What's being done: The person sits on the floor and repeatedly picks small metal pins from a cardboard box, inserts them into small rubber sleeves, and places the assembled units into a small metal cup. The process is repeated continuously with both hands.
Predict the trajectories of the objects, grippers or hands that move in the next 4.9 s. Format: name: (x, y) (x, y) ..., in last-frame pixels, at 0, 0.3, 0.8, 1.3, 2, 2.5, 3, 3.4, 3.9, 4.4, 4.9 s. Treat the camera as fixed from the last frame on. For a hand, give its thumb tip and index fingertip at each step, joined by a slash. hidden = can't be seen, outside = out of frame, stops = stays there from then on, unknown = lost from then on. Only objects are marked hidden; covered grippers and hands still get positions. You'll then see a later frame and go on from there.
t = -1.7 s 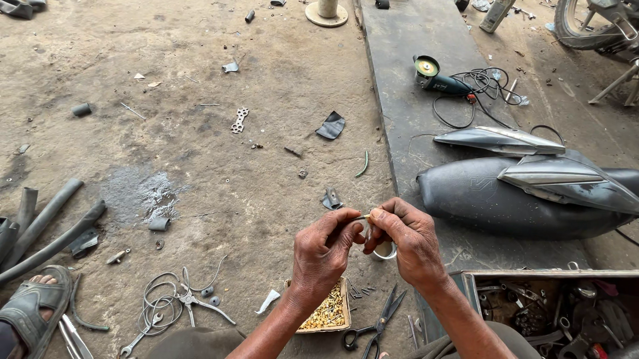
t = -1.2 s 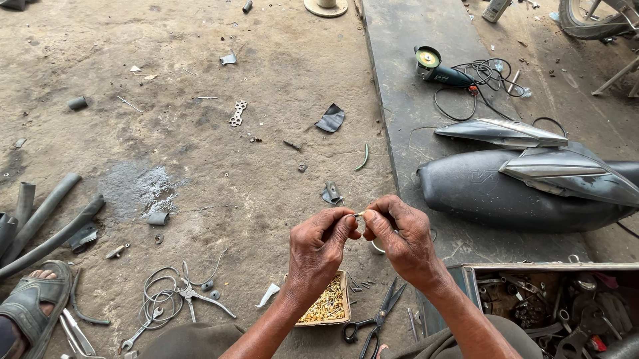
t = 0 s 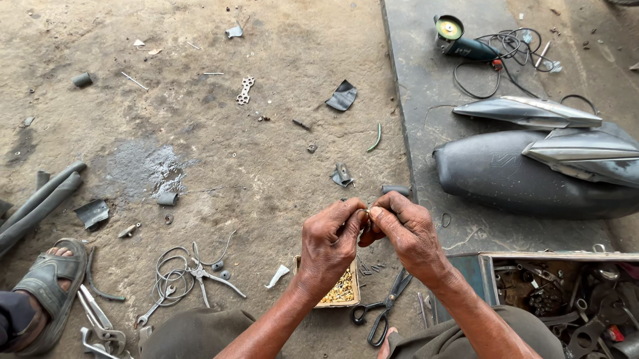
left hand: (366, 214)/(366, 213) (366, 218)/(362, 217) (363, 225)/(362, 222) (368, 213)/(365, 200) (367, 213)/(368, 200) (363, 212)/(367, 206) (365, 214)/(375, 212) (367, 216)/(374, 218) (374, 207)/(372, 205) (371, 203)/(374, 187) (362, 187)/(364, 180)
right hand: (376, 211)/(371, 220) (375, 215)/(369, 223) (374, 218)/(369, 226) (386, 199)/(382, 214) (382, 205)/(378, 209) (381, 209)/(377, 209) (379, 211)/(379, 214) (376, 213)/(376, 218) (383, 198)/(381, 204) (381, 195)/(381, 196) (406, 199)/(398, 176)

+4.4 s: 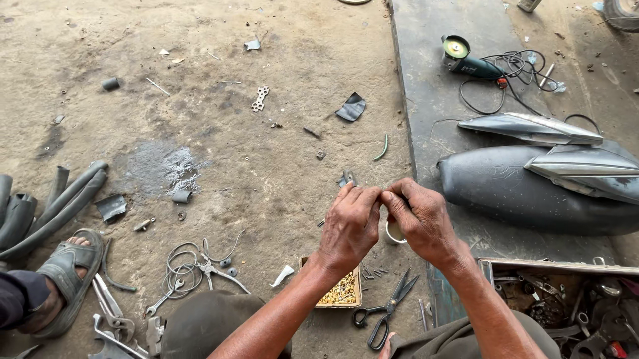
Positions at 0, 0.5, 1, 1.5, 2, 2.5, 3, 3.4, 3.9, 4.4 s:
small brass valve pin: hidden hidden (374, 190) (377, 200) (381, 205) (382, 204) hidden hidden hidden hidden
small dark rubber sleeve: hidden hidden (381, 191) (385, 204) (388, 208) (388, 206) stops
left hand: (378, 203)/(380, 189) (369, 188)/(371, 182) (366, 191)/(369, 184) (367, 199)/(375, 196) (372, 204)/(381, 205) (378, 207)/(382, 203) (374, 199)/(380, 202) (375, 201)/(383, 208) (375, 208)/(380, 215) (375, 202)/(378, 201)
right hand: (386, 197)/(387, 198) (410, 199)/(404, 179) (430, 205)/(423, 178) (432, 205)/(424, 175) (397, 219)/(400, 206) (399, 208)/(396, 211) (393, 211)/(393, 205) (393, 210)/(391, 205) (385, 217)/(386, 214) (394, 206)/(391, 209)

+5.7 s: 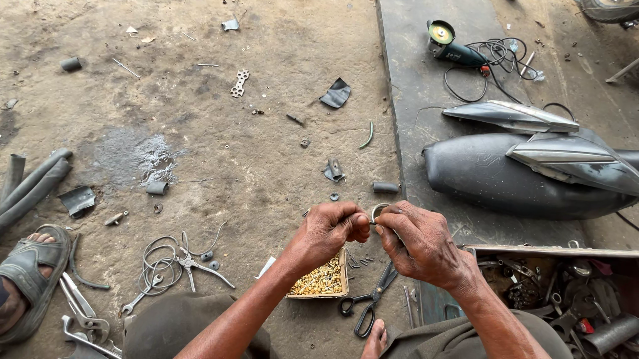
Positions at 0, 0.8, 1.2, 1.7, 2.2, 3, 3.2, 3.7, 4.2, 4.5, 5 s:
left hand: (366, 216)/(366, 227) (365, 212)/(362, 212) (370, 223)/(372, 220) (362, 234)/(368, 227) (364, 223)/(369, 209) (371, 228)/(372, 217) (370, 229)/(374, 218) (367, 233)/(373, 225) (367, 236)/(374, 232) (361, 230)/(371, 227) (360, 194)/(367, 197)
right hand: (378, 230)/(380, 219) (377, 212)/(372, 217) (383, 224)/(390, 217) (380, 229)/(382, 228) (383, 214)/(376, 219) (387, 230)/(390, 219) (385, 231)/(389, 219) (383, 238)/(386, 229) (379, 235)/(381, 232) (372, 229)/(374, 226) (373, 195)/(376, 188)

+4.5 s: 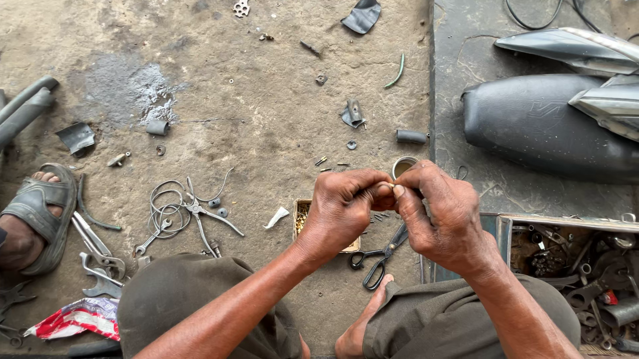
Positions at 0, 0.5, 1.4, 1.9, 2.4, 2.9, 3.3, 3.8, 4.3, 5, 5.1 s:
small brass valve pin: hidden hidden hidden hidden hidden hidden hidden hidden (408, 146) (401, 156) (400, 163)
small dark rubber sleeve: hidden hidden hidden hidden hidden hidden hidden hidden (398, 144) (396, 156) (395, 163)
left hand: (385, 188)/(397, 185) (387, 144)/(395, 148) (393, 145)/(395, 152) (400, 148)/(401, 158) (404, 151)/(409, 167) (399, 140)/(403, 158) (378, 114)/(390, 127) (382, 126)/(396, 134) (395, 156)/(398, 128) (395, 163)/(396, 151) (396, 168)/(398, 156)
right hand: (400, 188)/(403, 185) (406, 146)/(411, 139) (402, 153)/(410, 128) (410, 160)/(421, 128) (412, 163)/(420, 142) (407, 152)/(406, 145) (424, 118)/(420, 101) (396, 122)/(387, 114) (418, 149)/(419, 116) (408, 161)/(413, 157) (406, 165)/(410, 163)

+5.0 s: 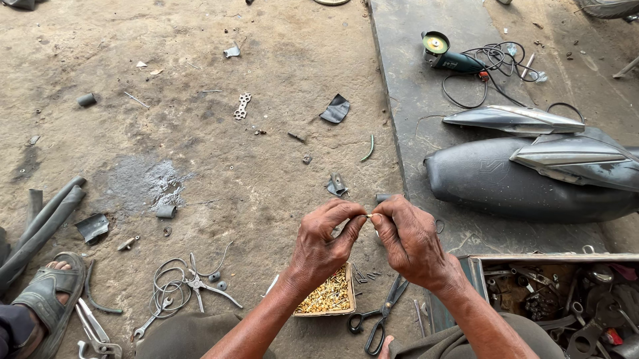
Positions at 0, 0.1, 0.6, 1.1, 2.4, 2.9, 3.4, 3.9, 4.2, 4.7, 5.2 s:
left hand: (364, 221)/(364, 212) (366, 226)/(366, 216) (363, 238)/(364, 229) (358, 245)/(366, 226) (364, 202)/(357, 188) (370, 210)/(363, 195) (374, 217)/(366, 211) (372, 214)/(363, 209) (372, 220)/(365, 210) (355, 218)/(350, 218) (361, 239)/(361, 228)
right hand: (374, 219)/(378, 216) (374, 222)/(377, 221) (369, 228)/(371, 232) (375, 226)/(374, 239) (347, 261)/(354, 255) (321, 297)/(329, 277) (322, 284)/(318, 282) (324, 287)/(326, 282) (311, 286)/(310, 287) (333, 271)/(339, 266) (368, 224)/(362, 227)

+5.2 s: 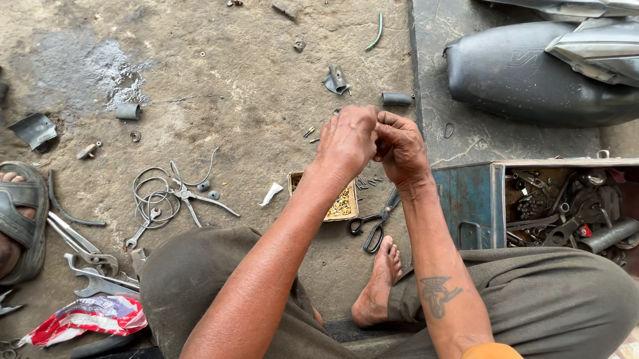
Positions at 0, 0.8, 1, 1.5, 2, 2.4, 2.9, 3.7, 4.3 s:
small brass valve pin: hidden hidden hidden hidden hidden hidden hidden (397, 76) (408, 56)
small dark rubber sleeve: hidden hidden hidden (384, 148) (388, 138) (391, 129) (396, 115) (415, 60) (425, 50)
left hand: (369, 138)/(369, 125) (364, 143)/(357, 139) (364, 142)/(359, 136) (363, 136)/(356, 132) (359, 148)/(360, 140) (356, 118)/(358, 120) (357, 74)/(365, 64) (391, 66)/(402, 76) (397, 61)/(399, 50)
right hand: (378, 121)/(370, 124) (379, 184)/(377, 177) (375, 184)/(377, 180) (385, 156)/(384, 152) (386, 133)/(385, 133) (394, 123)/(400, 116) (443, 91)/(434, 94) (424, 63)/(418, 54) (435, 59)/(432, 40)

